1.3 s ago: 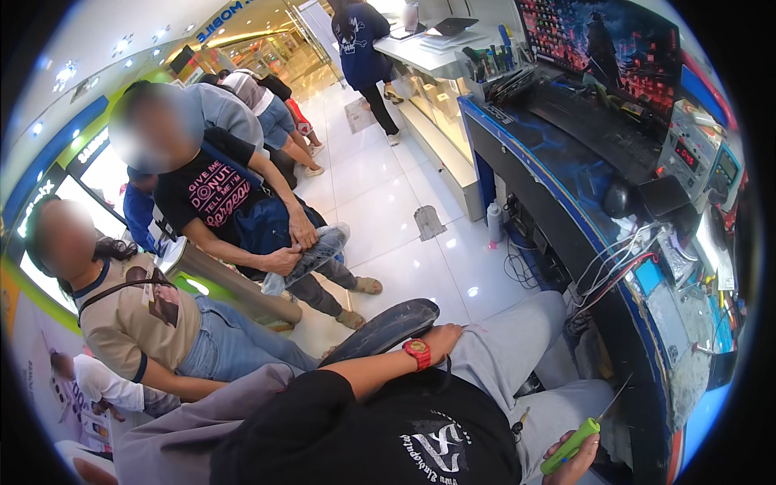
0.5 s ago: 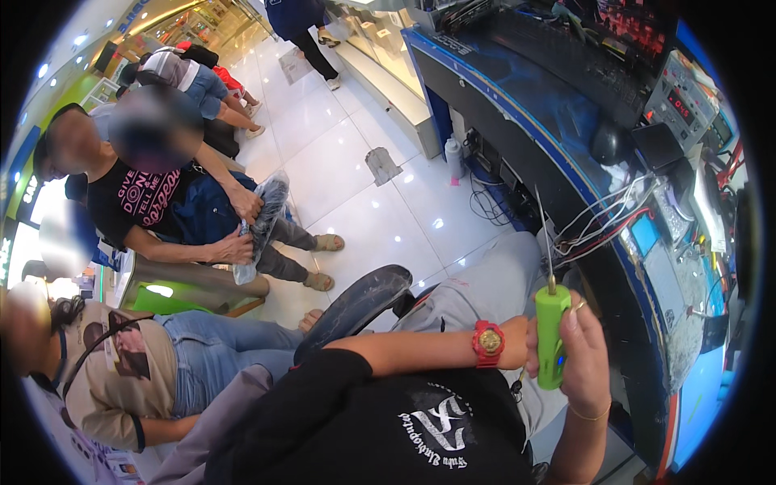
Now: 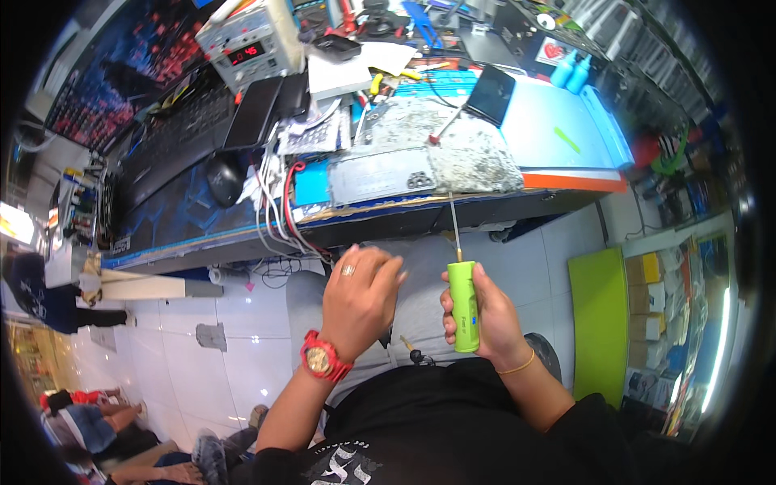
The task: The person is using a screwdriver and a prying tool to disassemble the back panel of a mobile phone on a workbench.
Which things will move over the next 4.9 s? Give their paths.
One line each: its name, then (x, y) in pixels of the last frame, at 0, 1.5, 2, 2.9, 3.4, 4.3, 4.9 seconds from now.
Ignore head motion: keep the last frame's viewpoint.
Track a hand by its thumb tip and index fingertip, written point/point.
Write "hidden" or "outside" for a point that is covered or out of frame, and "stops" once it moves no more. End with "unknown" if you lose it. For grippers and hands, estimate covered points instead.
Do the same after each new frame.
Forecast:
green rotary tool with metal shaft: (463, 297) (437, 284) stops
left hand: (399, 276)/(399, 263) (413, 198)/(403, 177) (415, 194)/(404, 174) (415, 198)/(404, 180) stops
right hand: (478, 264)/(443, 276) (455, 248)/(416, 266) (454, 248)/(418, 265) unknown

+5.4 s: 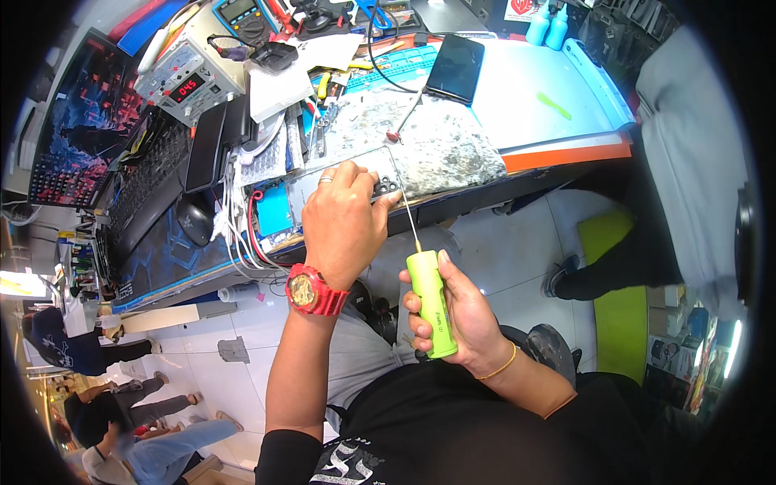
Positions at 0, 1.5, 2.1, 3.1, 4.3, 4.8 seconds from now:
green rotary tool with metal shaft: (430, 293) (432, 284) (430, 283) (427, 284) (426, 277) (425, 269)
left hand: (390, 196)/(371, 183) (388, 197)/(372, 182) (390, 197)/(372, 184) (391, 199)/(372, 184) (393, 200)/(373, 189) (383, 182)/(368, 191)
right hand: (447, 250)/(404, 277) (446, 242)/(406, 268) (443, 242)/(406, 265) (441, 245)/(406, 266) (440, 237)/(406, 261) (438, 226)/(402, 252)

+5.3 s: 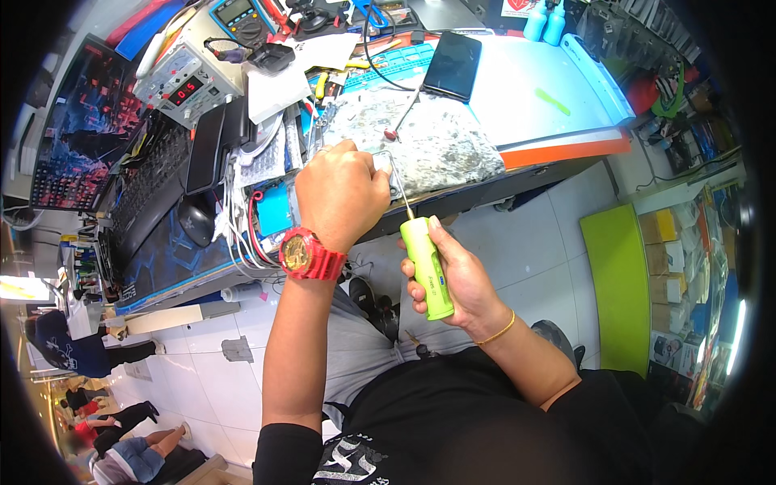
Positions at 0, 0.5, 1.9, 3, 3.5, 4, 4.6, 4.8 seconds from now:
green rotary tool with metal shaft: (424, 259) (425, 256) (430, 255) (429, 255) (428, 255) (426, 256) (471, 243) (466, 239)
left hand: (384, 168)/(364, 180) (385, 168)/(363, 180) (385, 166)/(363, 181) (386, 166)/(362, 180) (387, 165)/(362, 179) (385, 168)/(365, 175) (398, 205)/(381, 199) (398, 207)/(383, 204)
right hand: (436, 216)/(400, 243) (438, 210)/(399, 240) (443, 210)/(400, 238) (442, 210)/(399, 237) (443, 210)/(400, 237) (439, 213)/(401, 238) (457, 248)/(470, 235) (454, 250)/(471, 225)

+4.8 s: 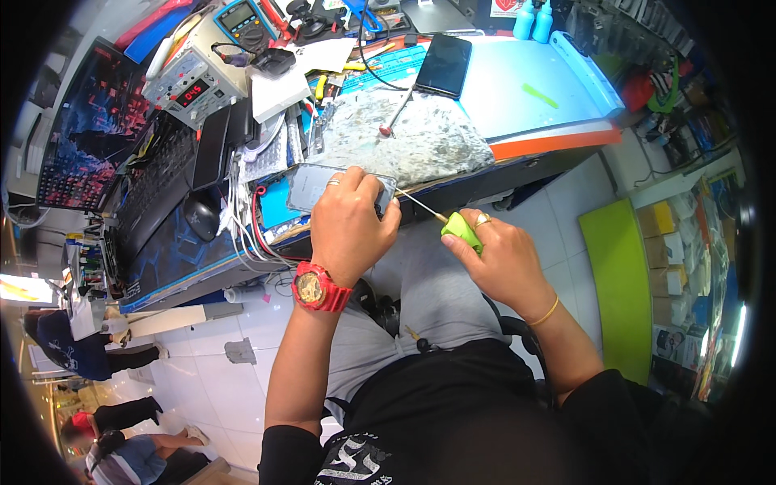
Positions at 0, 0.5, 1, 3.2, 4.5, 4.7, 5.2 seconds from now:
green rotary tool with metal shaft: (460, 229) (461, 218) (462, 217) (451, 204) (452, 203) (453, 203) (444, 200)
left hand: (394, 200)/(379, 197) (387, 196)/(374, 205) (387, 195)/(373, 206) (383, 191)/(367, 207) stops
right hand: (448, 239)/(464, 216) (451, 233)/(464, 202) (450, 231)/(463, 198) (443, 222)/(453, 185) (444, 221)/(455, 185) (445, 221)/(455, 185) (435, 218)/(447, 184)

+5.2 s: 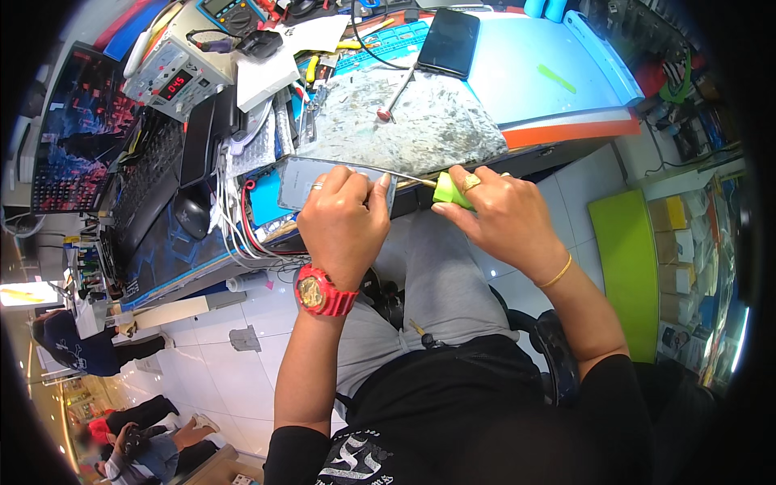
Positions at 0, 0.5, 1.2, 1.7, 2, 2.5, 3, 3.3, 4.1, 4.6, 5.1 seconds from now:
green rotary tool with metal shaft: (451, 192) (467, 196) (464, 197) (463, 200) (462, 203) (459, 201) (457, 199) (451, 196) (469, 206) (469, 202) (462, 194)
right hand: (441, 212)/(454, 173) (460, 216)/(470, 174) (454, 216)/(469, 176) (452, 218)/(470, 182) (453, 220)/(472, 187) (446, 216)/(468, 188) (446, 215)/(466, 186) (439, 213)/(460, 184) (457, 221)/(478, 193) (455, 216)/(476, 188) (448, 211)/(468, 182)

